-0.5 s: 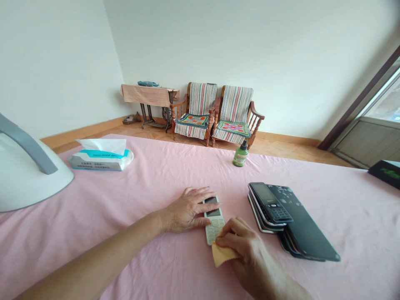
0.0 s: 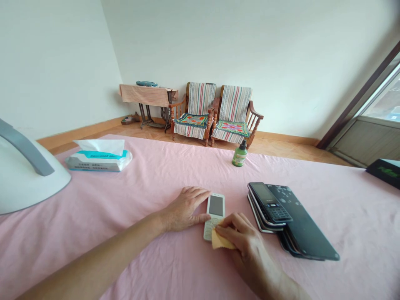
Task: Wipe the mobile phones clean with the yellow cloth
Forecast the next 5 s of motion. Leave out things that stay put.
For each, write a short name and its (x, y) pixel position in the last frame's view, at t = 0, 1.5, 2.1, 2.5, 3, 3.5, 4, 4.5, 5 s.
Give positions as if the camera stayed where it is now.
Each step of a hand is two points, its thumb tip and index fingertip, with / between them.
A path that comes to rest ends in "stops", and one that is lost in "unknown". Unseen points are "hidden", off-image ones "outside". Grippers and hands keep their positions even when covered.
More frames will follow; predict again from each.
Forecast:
yellow cloth: (221, 241) (216, 238) (210, 224) (210, 224) (220, 239) (218, 247) (217, 227) (216, 245) (214, 233)
left hand: (215, 220)/(217, 195) (210, 252)/(217, 197) (209, 254)/(217, 199) stops
right hand: (236, 248)/(215, 245) (229, 240)/(214, 245) (215, 228)/(206, 228) (218, 231)/(208, 232) (230, 237)/(217, 241) (231, 246)/(212, 245) (230, 235)/(213, 235) (229, 241)/(214, 245) (228, 234)/(212, 237)

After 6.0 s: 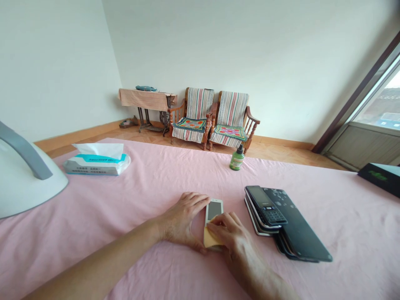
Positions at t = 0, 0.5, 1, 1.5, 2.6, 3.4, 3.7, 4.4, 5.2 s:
yellow cloth: (211, 239) (210, 246) (218, 248) (213, 251) (223, 247) (218, 253) (218, 254) (211, 251) (208, 251)
left hand: (207, 258)/(215, 202) (208, 252)/(216, 202) (207, 251)/(214, 202) (207, 247)/(214, 202) (210, 249)/(215, 202) (207, 256)/(214, 201) (207, 255)/(214, 201) (207, 246)/(214, 200) (209, 243)/(215, 200)
right hand: (219, 238)/(208, 243) (227, 252)/(208, 252) (231, 253)/(212, 252) (226, 253)/(208, 243) (237, 253)/(220, 245) (224, 248)/(215, 252) (229, 253)/(214, 251) (225, 253)/(209, 251) (205, 255)/(204, 245)

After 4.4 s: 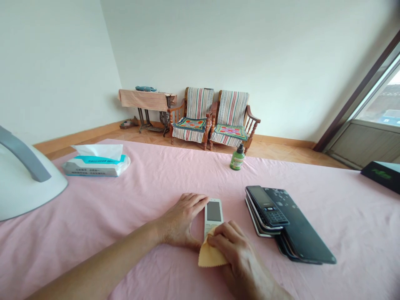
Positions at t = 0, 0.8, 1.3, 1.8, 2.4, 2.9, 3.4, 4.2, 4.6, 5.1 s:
yellow cloth: (211, 253) (208, 253) (216, 255) (217, 261) (227, 259) (213, 223) (210, 219) (212, 207) (218, 210) (225, 248)
left hand: (207, 248)/(214, 201) (209, 244)/(215, 200) (212, 248)/(215, 199) (213, 251)/(215, 198) (214, 252)/(215, 199) (214, 256)/(218, 202) (214, 256)/(214, 194) (213, 259)/(210, 189) (213, 258)/(211, 193) (214, 256)/(213, 193)
right hand: (226, 254)/(209, 253) (205, 257)/(204, 247) (221, 252)/(214, 247) (224, 252)/(217, 258) (234, 252)/(224, 256) (224, 227)/(210, 229) (220, 221)/(210, 224) (222, 208)/(210, 209) (227, 215)/(213, 211) (237, 250)/(218, 242)

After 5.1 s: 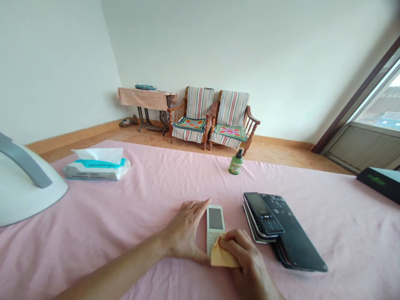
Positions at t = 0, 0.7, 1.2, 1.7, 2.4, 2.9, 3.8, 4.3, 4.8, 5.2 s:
white keypad phone with green trim: (216, 231) (217, 231) (216, 230) (215, 230) (215, 224) (211, 225) (215, 219) stops
yellow cloth: (223, 256) (225, 271) (220, 270) (235, 248) (225, 245) (230, 212) (207, 242) (209, 238) (210, 246) (211, 240)
left hand: (211, 263)/(212, 200) (212, 265)/(215, 207) (213, 264)/(215, 207) (213, 269)/(214, 211) (210, 246)/(216, 239) (201, 238)/(204, 244) stops
right hand: (234, 258)/(216, 250) (232, 267)/(217, 266) (225, 263)/(213, 266) (246, 258)/(228, 245) (216, 238)/(215, 240) (232, 213)/(222, 206) (215, 243)/(205, 227) (217, 243)/(205, 231) (216, 246)/(204, 236) (219, 240)/(207, 228)

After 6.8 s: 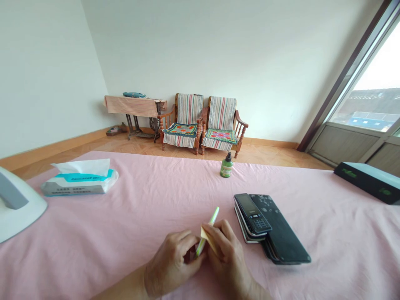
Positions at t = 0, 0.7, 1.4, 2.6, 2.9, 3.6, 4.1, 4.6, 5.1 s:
white keypad phone with green trim: (206, 231) (206, 232) (202, 229) (201, 220) (201, 223) (202, 227) stops
yellow cloth: (209, 238) (214, 229) (223, 231) (223, 236) (227, 230) (217, 241) (221, 235) (227, 237) (223, 238)
left hand: (197, 251)/(196, 258) (195, 244)/(194, 254) (190, 238)/(188, 248) (197, 227)/(196, 227) (196, 231)/(198, 229) (199, 235)/(201, 233) (197, 231)/(201, 229) (195, 229)/(200, 228) (198, 233)/(203, 232)
right hand: (214, 241)/(201, 228) (218, 234)/(206, 219) (223, 223)/(220, 208) (218, 223)/(213, 232) (221, 224)/(218, 217) (223, 241)/(216, 221) (221, 229)/(217, 225) (221, 228)/(217, 229) (219, 234)/(214, 231)

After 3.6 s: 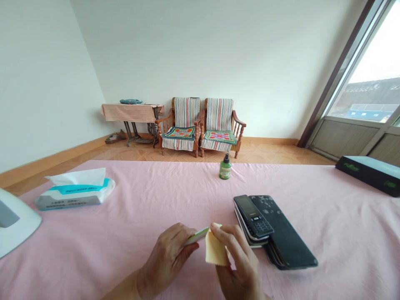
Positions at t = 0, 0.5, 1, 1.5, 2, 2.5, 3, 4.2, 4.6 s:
white keypad phone with green trim: (200, 235) (200, 233) (200, 231) (202, 234) (201, 232) (194, 230) (197, 253) (202, 243) (203, 243)
yellow cloth: (216, 250) (220, 242) (226, 244) (222, 246) (223, 243) (220, 241) (217, 244) (220, 249) (222, 248)
left hand: (198, 244)/(200, 241) (196, 239)/(199, 236) (193, 237)/(198, 236) (196, 242)/(201, 240) (196, 241)/(195, 245) (190, 223)/(196, 227) (199, 238)/(208, 240) (199, 241)/(203, 217) (194, 246)/(209, 233)
right hand: (223, 249)/(213, 228) (220, 236)/(216, 232) (219, 235)/(216, 237) (217, 241)/(212, 239) (216, 239)/(211, 236) (212, 240)/(207, 244) (217, 245)/(205, 235) (211, 235)/(213, 244) (212, 235)/(214, 242)

